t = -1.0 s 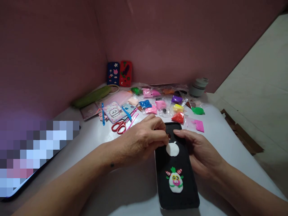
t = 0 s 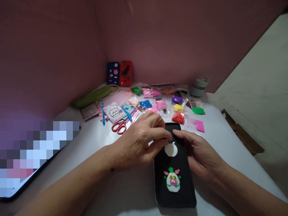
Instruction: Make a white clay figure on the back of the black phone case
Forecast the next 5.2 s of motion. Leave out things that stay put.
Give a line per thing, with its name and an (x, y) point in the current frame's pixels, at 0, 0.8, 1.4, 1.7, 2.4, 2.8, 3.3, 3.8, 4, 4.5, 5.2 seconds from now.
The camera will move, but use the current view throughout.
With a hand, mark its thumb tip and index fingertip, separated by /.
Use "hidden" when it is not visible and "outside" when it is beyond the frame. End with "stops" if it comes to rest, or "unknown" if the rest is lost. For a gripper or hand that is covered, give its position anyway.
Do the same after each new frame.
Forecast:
black phone case with clay figures: (174, 164) (172, 164) (169, 161) (165, 159) (163, 157) (164, 156) (164, 156) (164, 156) (164, 157) stops
left hand: (166, 139)/(172, 143) (171, 144)/(176, 146) (156, 118)/(155, 115) (158, 115)/(158, 127) (158, 115)/(158, 126) (158, 115)/(158, 126) (158, 115)/(158, 126) (158, 116)/(158, 128) stops
right hand: (172, 132)/(172, 132) (171, 131)/(171, 132) (171, 131)/(169, 130) (171, 132)/(164, 128) (166, 141)/(157, 132) (168, 136)/(164, 132) (168, 139)/(159, 133) (169, 144)/(159, 134) (170, 144)/(161, 134) (170, 140)/(169, 137) (171, 139)/(172, 139)

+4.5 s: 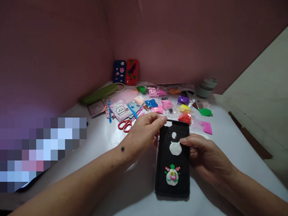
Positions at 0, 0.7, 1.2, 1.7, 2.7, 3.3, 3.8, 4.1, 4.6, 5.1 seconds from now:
right hand: (179, 140)/(178, 137) (180, 139)/(181, 139) (179, 142)/(169, 135) (178, 145)/(178, 141) (181, 145)/(185, 141) (180, 144)/(184, 143) (178, 144)/(173, 139) (179, 147)/(171, 139) (179, 149)/(171, 140) (179, 145)/(178, 140)

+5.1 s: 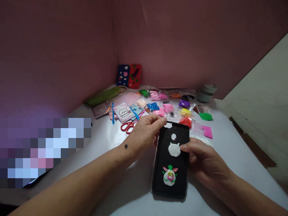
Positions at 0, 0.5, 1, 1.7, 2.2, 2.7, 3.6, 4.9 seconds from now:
black phone case with clay figures: (171, 160) (171, 156) (168, 149) (169, 144) (175, 141) (193, 129) (186, 135) (175, 153)
blue plastic sculpting knife: (135, 113) (135, 113) (135, 113) (135, 113) (136, 115) (136, 117) hidden (153, 119)
left hand: (168, 118)/(166, 128) (166, 115)/(165, 125) (161, 109)/(159, 120) (160, 114)/(156, 105) (146, 100)/(143, 92) (133, 112)/(134, 116) (142, 120)/(141, 122) (165, 124)/(165, 128)
right hand: (180, 147)/(179, 142) (179, 148)/(171, 139) (180, 155)/(169, 139) (179, 151)/(173, 136) (185, 144)/(179, 131) (202, 132)/(199, 117) (194, 134)/(190, 123) (182, 150)/(169, 137)

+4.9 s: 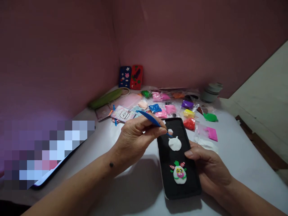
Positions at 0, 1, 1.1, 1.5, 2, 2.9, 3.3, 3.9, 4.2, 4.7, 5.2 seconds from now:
black phone case with clay figures: (178, 158) (178, 159) (178, 159) (178, 160) (178, 159) (178, 159) (179, 159) (178, 159) (177, 174) (179, 179) (180, 176)
blue plastic sculpting knife: (154, 122) (157, 125) (157, 125) (156, 124) (157, 125) (157, 125) (156, 124) (157, 125) (158, 126) (164, 135) (165, 136)
left hand: (166, 129)/(167, 133) (164, 132)/(166, 135) (164, 132)/(166, 135) (163, 131)/(165, 134) (163, 133)/(166, 135) (164, 133)/(165, 136) (163, 131)/(165, 134) (163, 132)/(164, 136) (165, 134)/(166, 138) (172, 146)/(171, 150) (170, 146)/(172, 149)
right hand: (185, 155)/(172, 141) (187, 156)/(172, 142) (187, 157)/(172, 142) (187, 156)/(172, 142) (188, 158)/(173, 144) (188, 157)/(173, 144) (187, 157)/(172, 143) (187, 159)/(173, 144) (181, 149)/(174, 141) (179, 143)/(173, 138) (178, 152)/(171, 139)

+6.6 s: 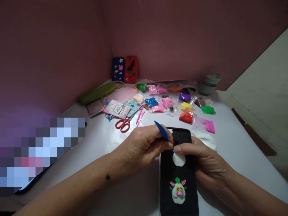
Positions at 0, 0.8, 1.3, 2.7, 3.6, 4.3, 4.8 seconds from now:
right hand: (174, 150)/(167, 137) (174, 149)/(169, 140) (174, 150)/(169, 141) (177, 148)/(177, 139) (180, 146)/(185, 143) stops

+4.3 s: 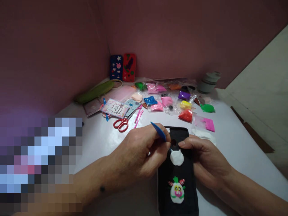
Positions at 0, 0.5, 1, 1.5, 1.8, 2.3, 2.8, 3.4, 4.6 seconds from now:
black phone case with clay figures: (177, 172) (177, 172) (177, 172) (176, 171) (170, 169) (167, 167) stops
blue plastic sculpting knife: (162, 134) (163, 137) (164, 138) (160, 131) (160, 136) (161, 138) (162, 138) stops
right hand: (179, 146)/(184, 142) (179, 145)/(184, 142) (179, 147)/(185, 143) (179, 139)/(177, 138) (177, 138)/(176, 137) (177, 138)/(175, 136) (177, 138)/(174, 135) (177, 138)/(177, 138) (177, 138)/(177, 137)

